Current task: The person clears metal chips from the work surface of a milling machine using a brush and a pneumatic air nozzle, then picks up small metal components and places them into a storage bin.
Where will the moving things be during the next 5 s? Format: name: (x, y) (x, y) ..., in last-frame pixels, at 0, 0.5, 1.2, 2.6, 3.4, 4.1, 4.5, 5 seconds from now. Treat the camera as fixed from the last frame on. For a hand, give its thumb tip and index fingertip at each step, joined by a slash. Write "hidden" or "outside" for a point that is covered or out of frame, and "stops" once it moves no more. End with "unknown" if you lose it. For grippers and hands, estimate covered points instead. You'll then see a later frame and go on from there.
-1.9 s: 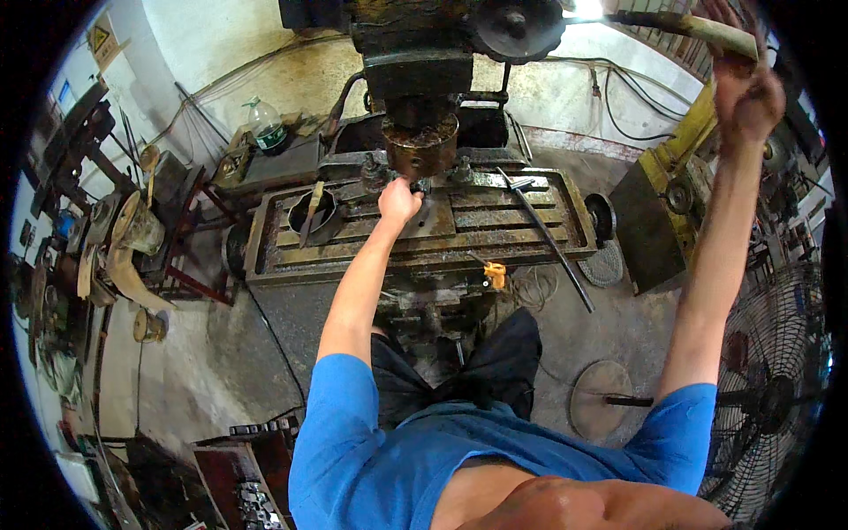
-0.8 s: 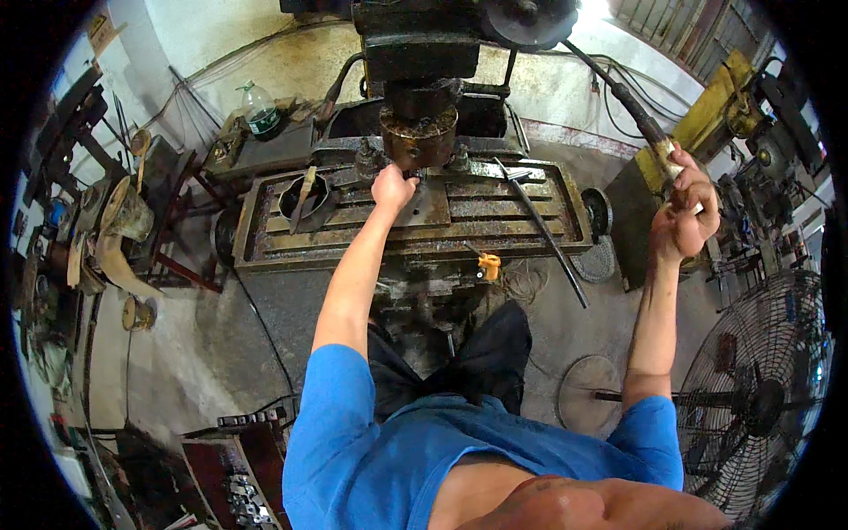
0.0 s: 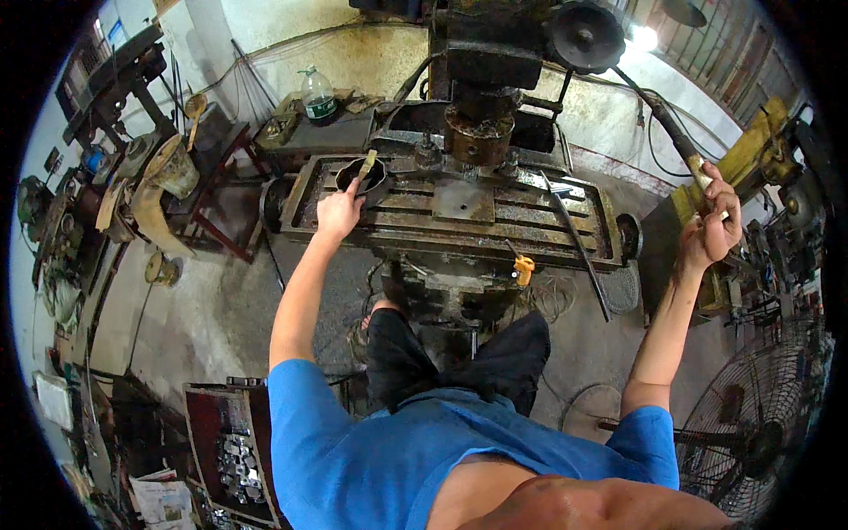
machine feed lever with pale handle: (673, 130) (678, 135) (681, 140) (663, 153) (647, 148) (686, 143) (702, 134) (709, 68)
wooden-handled brush: (362, 175) (348, 185) (327, 195) (405, 185) (366, 180) stops
left hand: (360, 198)/(356, 180) (346, 188)/(345, 185) (314, 199)/(318, 203) (397, 192)/(398, 192) (303, 219)/(286, 206) (238, 433)/(226, 430) (250, 437)/(244, 434) (206, 409)/(202, 410)
right hand: (710, 214)/(713, 211) (713, 209)/(711, 205) (712, 208)/(711, 205) (685, 233)/(688, 234) (674, 229)/(676, 228) (726, 189)/(723, 171) (741, 168)/(732, 146) (780, 160)/(795, 141)

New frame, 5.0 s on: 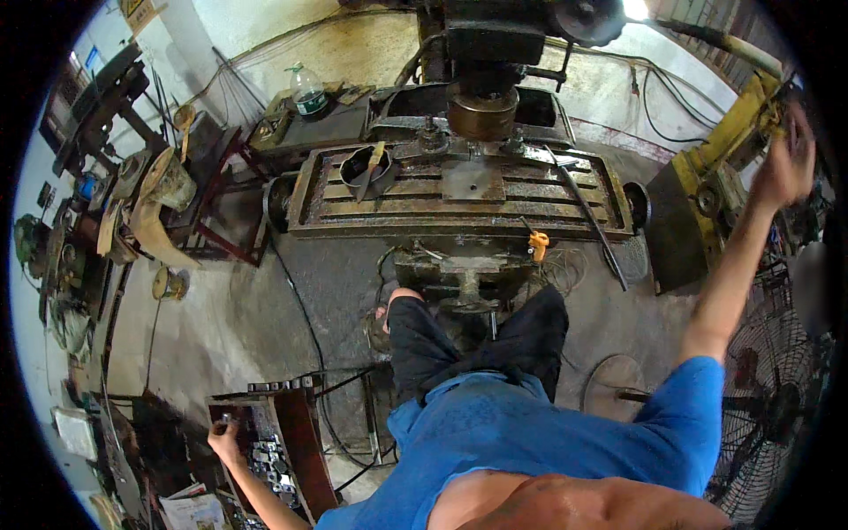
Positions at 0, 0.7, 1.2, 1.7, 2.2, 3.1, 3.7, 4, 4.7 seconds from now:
yellow-handled file: (537, 241) (535, 227) (499, 179) (440, 305) (373, 332) (457, 297) (524, 182) (530, 226) (536, 245)
small metal block: (223, 424) (233, 342) (259, 344) (309, 324) (309, 313) (366, 267) (448, 176) (461, 174) (475, 158)
left hand: (232, 422)/(227, 423) (218, 336)/(217, 336) (245, 333)/(255, 336) (294, 313)/(306, 314) (306, 312)/(309, 307) (366, 257)/(363, 256) (460, 181)/(444, 178) (465, 185)/(455, 173) (476, 166)/(472, 155)

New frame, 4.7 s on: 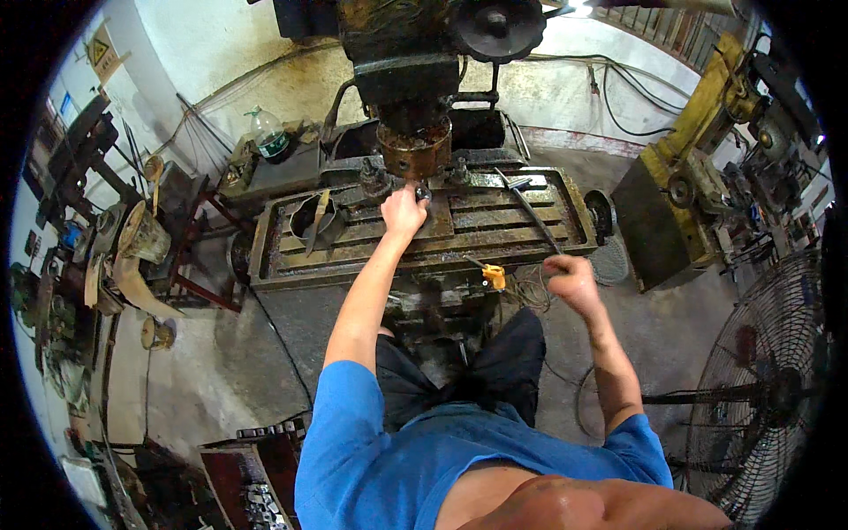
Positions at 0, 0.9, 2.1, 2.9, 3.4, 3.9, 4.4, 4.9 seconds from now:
machine feed lever with pale handle: (669, 3) (643, 70) (624, 115) (632, 117) (609, 103) (621, 103) (624, 101) (648, 30)
small metal block: (421, 193) (413, 190) (411, 189) (216, 464) hidden hidden hidden hidden
small metal block: hidden hidden hidden hidden hidden hidden (194, 470) (210, 381)
left hand: (423, 201)/(419, 191) (418, 198)/(403, 196) (419, 196)/(404, 191) (217, 461)/(212, 456) (261, 502)/(250, 504) (273, 505)/(270, 504) (200, 457)/(199, 456) (199, 378)/(205, 378)
right hand: (556, 280)/(549, 263) (733, 144)/(716, 91) (668, 199)/(671, 190) (666, 169)/(659, 152) (650, 174)/(646, 158) (665, 172)/(659, 155) (677, 179)/(677, 175) (724, 55)/(728, 35)

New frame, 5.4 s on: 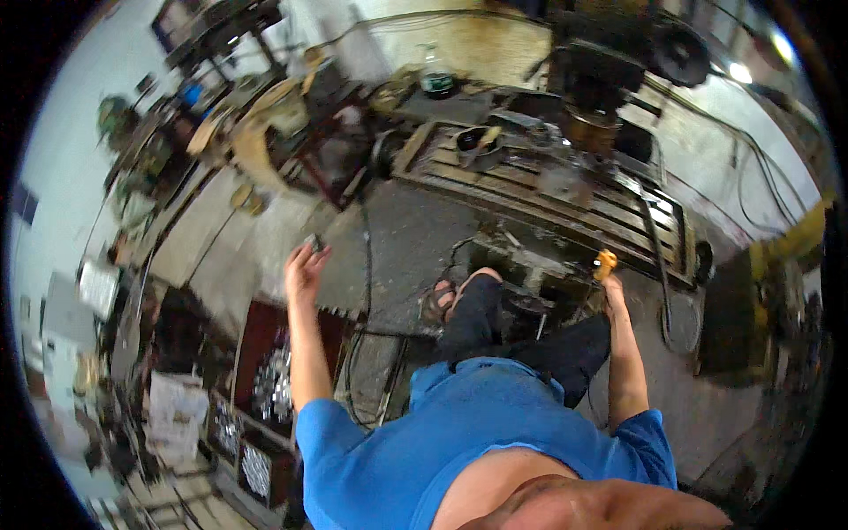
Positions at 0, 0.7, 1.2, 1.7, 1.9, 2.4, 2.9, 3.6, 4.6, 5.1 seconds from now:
machine feed lever with pale handle: hidden hidden (770, 84) (770, 84) (770, 84) (770, 84) (770, 84) (770, 84) (748, 156) (744, 158)
yellow-handled file: (604, 262) (445, 287) (446, 301) (582, 181) (565, 216) (570, 248) (598, 239) (603, 255) stops
small metal block: (314, 245) (377, 264) (380, 281) (372, 280) (372, 278) (503, 208) (556, 175) (562, 170) (560, 164) (559, 161)
left hand: (306, 248)/(310, 243) (365, 258)/(371, 259) (371, 265)/(379, 269) (366, 260)/(369, 267) (368, 262)/(371, 269) (511, 191)/(503, 199) (557, 180)/(548, 171) (560, 172)/(557, 165) stops
right hand: (601, 276)/(598, 271) (485, 311)/(487, 294) (485, 326)/(491, 315) (584, 208)/(591, 208) (573, 251)/(579, 250) (592, 298)/(593, 291) (602, 264)/(604, 258) (646, 285)/(646, 268) (767, 229)/(771, 226) (765, 229)/(769, 227)

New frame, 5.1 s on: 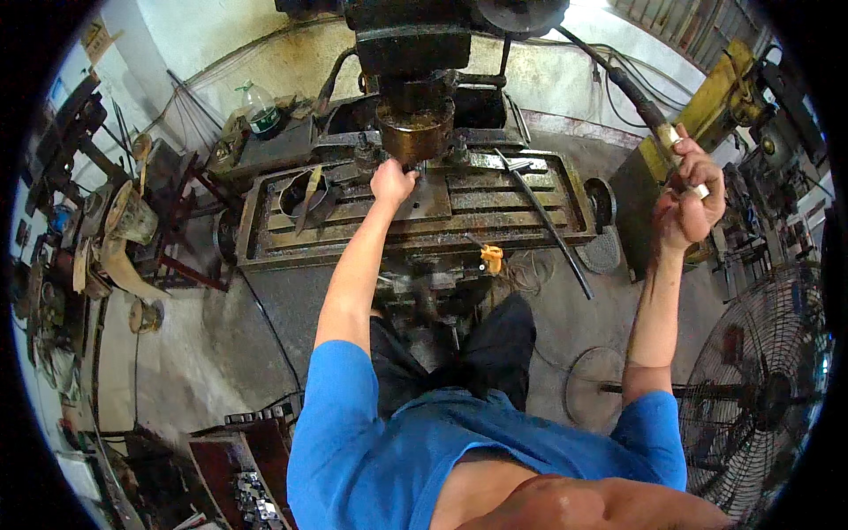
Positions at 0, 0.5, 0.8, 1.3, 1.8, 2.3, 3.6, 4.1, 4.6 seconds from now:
machine feed lever with pale handle: (640, 102) (641, 108) (635, 116) (628, 126) (626, 125) (637, 115) (684, 9) stops
yellow-handled file: (489, 254) (489, 254) (489, 254) (489, 254) (489, 254) (489, 254) (489, 254) (531, 218) (425, 194)
small metal block: hidden hidden hidden hidden hidden (248, 481) (224, 337) (227, 355) (231, 353)
left hand: (416, 176)/(402, 177) (317, 243)/(313, 231) (250, 302)/(246, 293) (201, 437)/(199, 436) (245, 467)/(231, 469) (258, 486)/(246, 489) (212, 340)/(217, 333) (216, 353)/(221, 348) (218, 346)/(226, 348)
right hand: (690, 190)/(694, 183) (684, 197)/(687, 186) (672, 205)/(676, 193) (656, 211)/(659, 201) (656, 211)/(656, 199) (675, 205)/(674, 190) (529, 265)/(525, 256) (512, 259)/(511, 248) (442, 223)/(454, 218)

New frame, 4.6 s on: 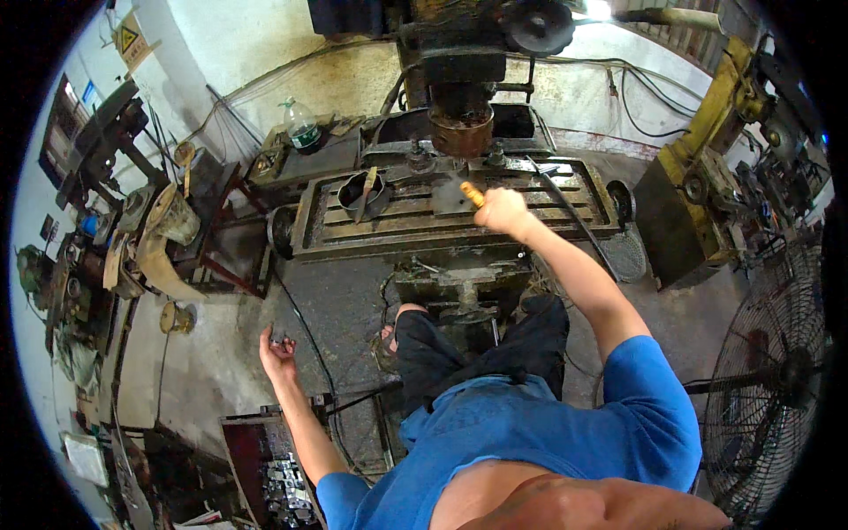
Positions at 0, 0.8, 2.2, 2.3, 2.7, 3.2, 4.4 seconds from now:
machine feed lever with pale handle: (649, 16) (649, 16) (649, 16) (649, 16) (649, 16) (651, 44) (636, 90)
yellow-handled file: (468, 189) (457, 311) (527, 246) stops
small metal block: (278, 338) (385, 289) (442, 195) (446, 192) (456, 175) (455, 173) hidden
left hand: (266, 331)/(273, 333) (376, 276)/(381, 279) (445, 201)/(441, 194) (449, 197)/(445, 190) (458, 181)/(453, 176) (458, 180)/(444, 177) (366, 205)/(353, 190)
right hand: (483, 215)/(492, 212) (496, 323)/(495, 310) (529, 257)/(535, 255) (530, 260)/(536, 257) (577, 254)/(572, 239) (728, 84)/(711, 53) (683, 154)/(682, 143)

